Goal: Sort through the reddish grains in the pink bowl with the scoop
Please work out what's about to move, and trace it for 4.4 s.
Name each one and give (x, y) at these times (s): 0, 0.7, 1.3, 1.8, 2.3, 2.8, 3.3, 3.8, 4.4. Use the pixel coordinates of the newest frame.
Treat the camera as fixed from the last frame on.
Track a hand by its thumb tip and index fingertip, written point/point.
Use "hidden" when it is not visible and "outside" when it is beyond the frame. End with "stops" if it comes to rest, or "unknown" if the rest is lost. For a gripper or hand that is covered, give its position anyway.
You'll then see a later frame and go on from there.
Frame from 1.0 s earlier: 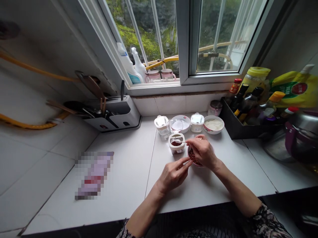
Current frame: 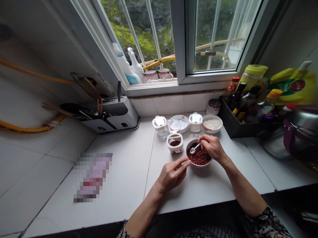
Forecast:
small white plastic scoop: (195, 149) (195, 146) (178, 140) (196, 148) (195, 148) stops
right hand: (202, 141)/(199, 144) (203, 139)/(200, 140) (190, 142)/(184, 141) (202, 140)/(199, 144) (202, 141)/(198, 144) (202, 141)/(198, 144) (202, 140)/(199, 143) (199, 143)/(196, 148) (202, 141)/(199, 144)

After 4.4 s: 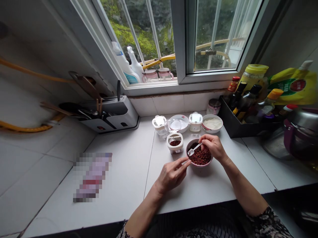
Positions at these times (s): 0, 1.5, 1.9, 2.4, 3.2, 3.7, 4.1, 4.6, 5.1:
small white plastic scoop: (194, 149) (197, 144) (196, 147) (195, 148) (194, 150) (195, 147) (196, 147) (195, 145) (181, 135)
right hand: (202, 141)/(199, 143) (205, 137)/(201, 140) (201, 141)/(197, 145) (201, 141)/(198, 145) (201, 142)/(198, 145) (203, 140)/(200, 142) (204, 140)/(201, 142) (204, 138)/(201, 140) (193, 135)/(188, 135)

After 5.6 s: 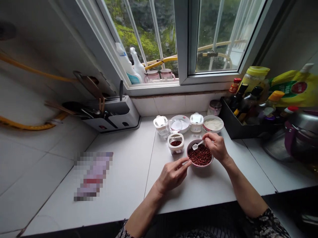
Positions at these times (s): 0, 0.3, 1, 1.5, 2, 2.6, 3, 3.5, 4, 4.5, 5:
small white plastic scoop: (197, 145) (194, 150) (196, 147) (197, 142) (192, 138) (187, 139) (195, 147) (194, 149) (195, 147) (195, 144) (193, 139)
right hand: (206, 138)/(202, 141) (200, 143)/(197, 147) (205, 141)/(201, 143) (205, 135)/(203, 136) (202, 133)/(200, 134) (200, 140)/(194, 141) (201, 141)/(197, 144) (201, 142)/(197, 145) (203, 140)/(200, 143) (203, 138)/(201, 139) (202, 134)/(200, 135)

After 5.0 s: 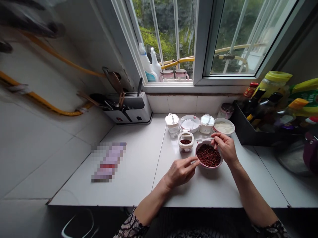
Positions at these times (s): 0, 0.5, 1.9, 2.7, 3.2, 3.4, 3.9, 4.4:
small white plastic scoop: (203, 140) (190, 137) (204, 149) (204, 148) (205, 146) (204, 144) (191, 138) (205, 153)
right hand: (213, 136)/(210, 136) (207, 142)/(201, 140) (212, 143)/(208, 146) (214, 141)/(211, 143) (214, 140)/(212, 142) (214, 138)/(211, 139) (204, 141)/(198, 141) (211, 145)/(208, 149)

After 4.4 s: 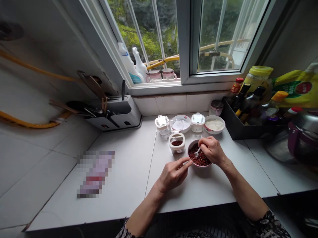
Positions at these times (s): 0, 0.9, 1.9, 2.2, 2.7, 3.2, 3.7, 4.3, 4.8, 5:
small white plastic scoop: (198, 152) (198, 146) (181, 140) (201, 144) (198, 147) (196, 149) (196, 149) (196, 147) (197, 151) (197, 150)
right hand: (203, 143)/(200, 148) (206, 138)/(204, 140) (194, 143)/(187, 143) (208, 138)/(204, 141) (205, 140)/(202, 143) (203, 142)/(200, 145) (204, 140)/(202, 143) (205, 139)/(202, 141) (203, 143)/(200, 147) (204, 141)/(202, 145)

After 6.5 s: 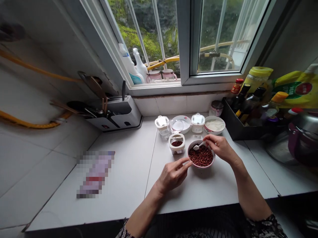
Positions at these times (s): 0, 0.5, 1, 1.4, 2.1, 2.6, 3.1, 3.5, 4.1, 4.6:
small white plastic scoop: (199, 146) (195, 148) (196, 149) (197, 148) (197, 149) (198, 148) (197, 146) (187, 136) (198, 150) (198, 148)
right hand: (205, 141)/(202, 143) (199, 143)/(198, 147) (203, 140)/(204, 146) (204, 140)/(205, 146) (205, 140)/(206, 147) (206, 139)/(208, 145) (206, 138)/(207, 144) (197, 132)/(197, 138) (204, 141)/(207, 149) (206, 139)/(207, 146)

